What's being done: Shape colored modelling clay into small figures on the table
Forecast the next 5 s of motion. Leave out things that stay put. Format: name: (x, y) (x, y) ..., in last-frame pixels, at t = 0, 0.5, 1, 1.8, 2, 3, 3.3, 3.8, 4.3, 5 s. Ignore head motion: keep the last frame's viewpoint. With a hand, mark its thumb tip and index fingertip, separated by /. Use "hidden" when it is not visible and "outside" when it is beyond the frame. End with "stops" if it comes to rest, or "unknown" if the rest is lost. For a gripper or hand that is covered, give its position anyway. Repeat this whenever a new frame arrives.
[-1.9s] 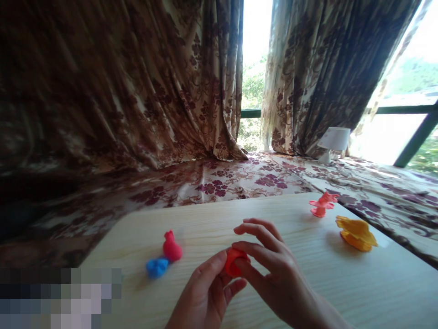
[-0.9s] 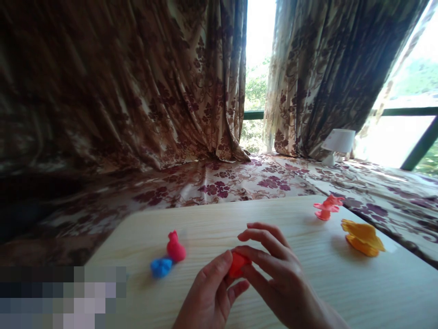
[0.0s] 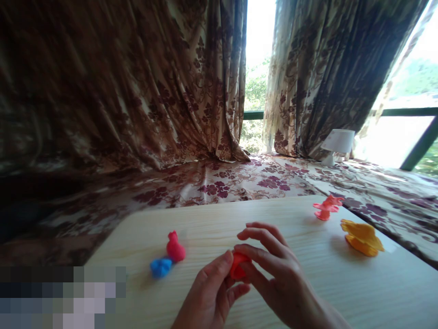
red clay mushroom cap: (239, 265) (238, 261) (240, 263) (241, 266) (240, 266) (238, 268) (241, 265) (240, 263) (239, 263) (232, 257)
left hand: (232, 252)/(241, 257) (232, 251)/(238, 251) (229, 250)/(239, 250) (232, 251)/(240, 255) (231, 252)/(239, 253) (232, 251)/(240, 254) (232, 253)/(239, 254) (231, 252)/(240, 253) (233, 252)/(240, 254) (224, 247)/(234, 243)
right hand: (244, 258)/(232, 253) (242, 260)/(234, 244) (244, 255)/(234, 252) (246, 259)/(235, 253) (246, 260)/(235, 254) (246, 259)/(233, 256) (245, 255)/(236, 248) (245, 257)/(234, 253) (243, 260)/(232, 253) (245, 262)/(234, 245)

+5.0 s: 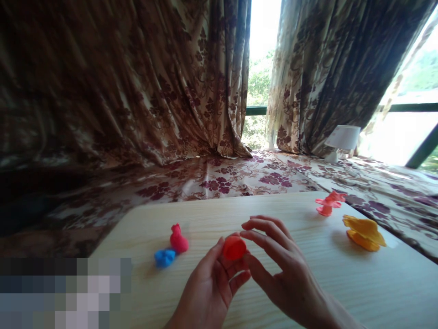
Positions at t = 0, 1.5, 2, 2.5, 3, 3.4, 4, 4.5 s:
red clay mushroom cap: (234, 249) (237, 258) (236, 258) (243, 251) (244, 256) (245, 254) (236, 242) (239, 244)
left hand: (227, 239)/(237, 235) (235, 257)/(249, 257) (228, 241)/(240, 268) (232, 245)/(241, 246) (242, 258)/(247, 253) (241, 251)/(242, 249) (234, 240)/(240, 236) (238, 244)/(246, 238)
right hand: (248, 253)/(237, 236) (248, 268)/(230, 246) (248, 267)/(227, 256) (249, 253)/(245, 264) (249, 248)/(248, 261) (246, 251)/(245, 256) (247, 239)/(245, 239) (243, 250)/(239, 248)

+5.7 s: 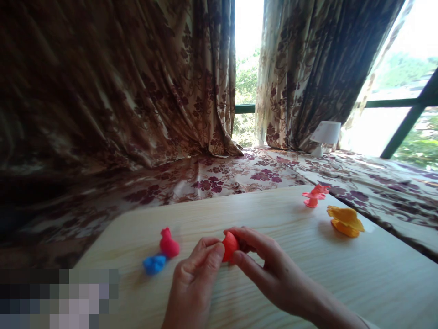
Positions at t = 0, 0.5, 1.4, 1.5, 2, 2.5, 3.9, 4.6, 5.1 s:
red clay mushroom cap: (229, 246) (228, 248) (230, 247) (231, 244) (229, 248) (230, 249) (232, 256) (228, 258) (228, 254)
left hand: (225, 247)/(232, 240) (221, 241)/(233, 245) (222, 244)/(233, 243) (227, 249)/(235, 239) (222, 247)/(230, 244) (223, 245)/(232, 244) (221, 242)/(232, 242) (224, 242)/(241, 243) (234, 257)/(237, 240)
right hand: (235, 254)/(224, 244) (236, 246)/(223, 247) (236, 245)/(222, 246) (235, 242)/(224, 244) (235, 246)/(225, 256) (234, 248)/(222, 251) (234, 254)/(237, 267) (233, 257)/(224, 248) (237, 252)/(224, 243)

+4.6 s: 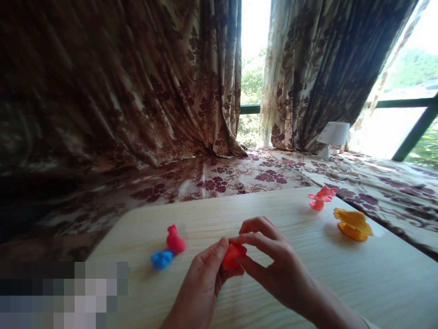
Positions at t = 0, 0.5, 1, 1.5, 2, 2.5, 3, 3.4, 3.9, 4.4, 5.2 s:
red clay mushroom cap: (233, 255) (233, 251) (233, 251) (229, 247) (230, 248) (231, 252) (228, 243) (238, 244) (237, 254) (239, 251) (236, 250)
left hand: (229, 240)/(246, 241) (240, 255)/(242, 239) (238, 253)/(241, 242) (236, 247)/(241, 249) (232, 250)/(238, 238) (231, 252)/(237, 240) (232, 248)/(234, 233) (237, 249)/(242, 232) (232, 243)/(248, 244) (229, 242)/(244, 240) (227, 241)/(241, 240)
right hand: (238, 255)/(229, 246) (242, 250)/(230, 240) (242, 251)/(230, 244) (240, 250)/(231, 245) (242, 250)/(234, 249) (242, 254)/(233, 251) (244, 246)/(236, 243) (245, 246)/(235, 239) (246, 248)/(234, 242) (246, 248)/(235, 237) (246, 249)/(238, 235)

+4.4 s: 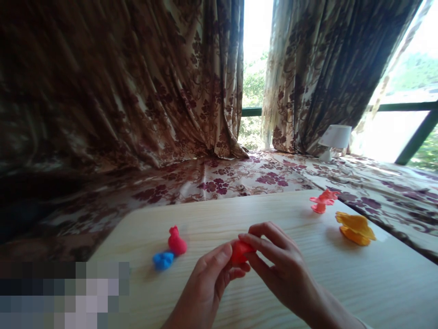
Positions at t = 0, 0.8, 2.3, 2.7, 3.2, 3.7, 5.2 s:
red clay mushroom cap: (241, 252) (237, 251) (240, 323) (242, 322) (244, 317) (243, 320) (238, 324)
left hand: (231, 244)/(246, 242) (229, 242)/(242, 242) (242, 312)/(235, 288) (241, 311)/(234, 285) (240, 313)/(234, 290) (239, 315)/(232, 298) (238, 313)/(233, 302)
right hand: (247, 250)/(236, 238) (247, 251)/(240, 237) (241, 319)/(239, 303) (239, 328)/(237, 306) (242, 313)/(239, 291) unknown

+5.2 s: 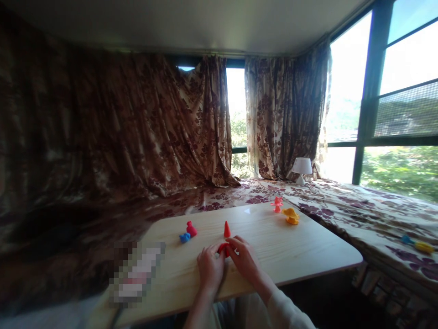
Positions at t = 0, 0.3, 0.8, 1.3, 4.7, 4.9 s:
right hand: (227, 245)/(223, 248) (225, 245)/(225, 245) (225, 246)/(225, 241) (225, 248)/(226, 242) (227, 248)/(227, 241) (227, 246)/(227, 239)

